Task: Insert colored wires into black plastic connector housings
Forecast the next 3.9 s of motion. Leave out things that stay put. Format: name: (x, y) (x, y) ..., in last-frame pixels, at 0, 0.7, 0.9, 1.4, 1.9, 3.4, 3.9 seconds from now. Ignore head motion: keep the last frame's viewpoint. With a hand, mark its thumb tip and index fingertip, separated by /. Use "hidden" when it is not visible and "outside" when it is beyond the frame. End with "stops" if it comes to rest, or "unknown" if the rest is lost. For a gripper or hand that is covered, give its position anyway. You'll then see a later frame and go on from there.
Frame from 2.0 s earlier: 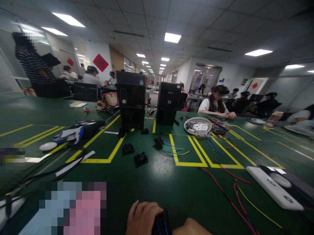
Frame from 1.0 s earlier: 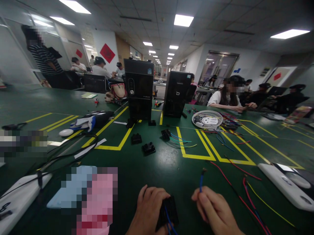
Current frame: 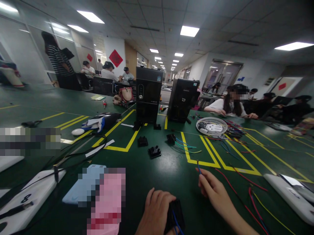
black connector housing: (155, 152) (155, 152) (154, 151) (160, 149) stops
short blue wire: (199, 169) (164, 147) hidden hidden hidden hidden hidden
left hand: (171, 228)/(176, 201) (180, 228)/(176, 200) (180, 226)/(176, 200) (172, 209)/(176, 200) (170, 207)/(176, 200) (175, 217)/(176, 201) (172, 211)/(176, 201)
right hand: (199, 175)/(195, 171) (166, 148)/(164, 148) (153, 152)/(158, 145) (163, 147)/(162, 140) (168, 144)/(166, 142) (163, 147)/(163, 143) (163, 147)/(163, 143)

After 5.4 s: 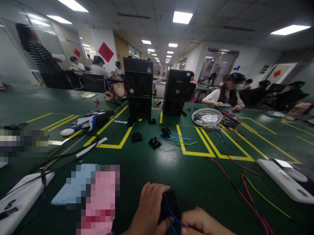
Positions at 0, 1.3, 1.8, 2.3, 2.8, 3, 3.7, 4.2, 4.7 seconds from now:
long blue wire: (176, 218) (178, 229) (178, 231) (180, 230) (174, 229) (175, 224) (175, 221) (177, 220) (177, 222)
left hand: (166, 217)/(170, 191) (166, 217)/(172, 197) (164, 219)/(174, 197) (165, 218)/(172, 196) (167, 218)/(172, 197) (164, 217)/(171, 198) (163, 218)/(171, 196) stops
right hand: (181, 231)/outside outside outside outside outside (177, 224)/outside (173, 226)/outside (177, 221)/outside unknown

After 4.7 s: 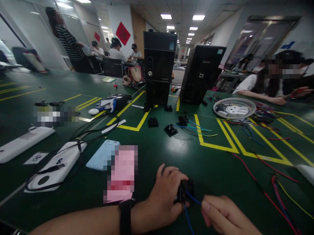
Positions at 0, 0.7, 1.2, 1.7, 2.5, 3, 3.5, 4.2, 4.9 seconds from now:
long blue wire: (193, 207) (192, 209) (196, 205) (197, 208) (191, 213) (192, 212) (191, 210) (193, 206) (196, 202)

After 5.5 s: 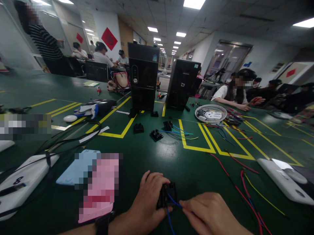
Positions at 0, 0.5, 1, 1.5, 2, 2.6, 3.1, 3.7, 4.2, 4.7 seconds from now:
long blue wire: (178, 205) (171, 208) (173, 208) (172, 209) (192, 199) (225, 184) (184, 148) (168, 135) (167, 135) (165, 134)
left hand: (166, 207)/(170, 186) (161, 208)/(170, 187) (164, 207)/(170, 186) (162, 208)/(170, 187) (164, 208)/(170, 188) (164, 206)/(170, 186) (165, 209)/(171, 183) (172, 208)/(171, 182) (172, 208)/(171, 182) (170, 205)/(172, 182)
right hand: (187, 206)/(182, 213) (180, 215)/(176, 216) (182, 214)/(178, 216) (181, 213)/(179, 218) (203, 207)/(196, 205) (216, 158)/(213, 149) (174, 133)/(171, 131) (165, 135)/(162, 133) (166, 137)/(162, 134) (165, 138)/(161, 134)

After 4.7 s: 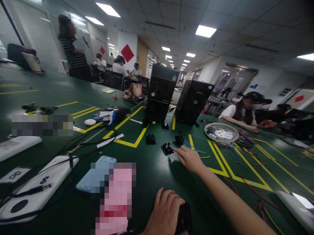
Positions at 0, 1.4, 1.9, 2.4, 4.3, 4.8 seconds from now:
long blue wire: (178, 149) hidden hidden hidden (197, 165) (197, 165)
left hand: (183, 233)/(185, 205) (189, 234)/(184, 204) (184, 222)/(184, 205) (180, 216)/(184, 204) (179, 229)/(184, 207) (178, 228)/(184, 207)
right hand: (178, 153)/(173, 149) (171, 151)/(171, 146) (168, 150)/(168, 144) (166, 146)/(167, 144) unknown

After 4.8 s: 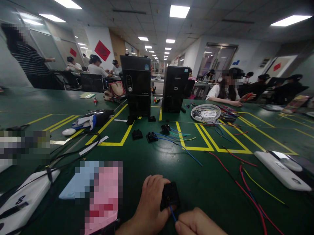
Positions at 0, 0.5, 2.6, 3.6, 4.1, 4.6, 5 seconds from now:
right hand: (171, 227)/outside (175, 226)/outside (183, 214)/(199, 228) (183, 225)/outside (174, 232)/outside unknown

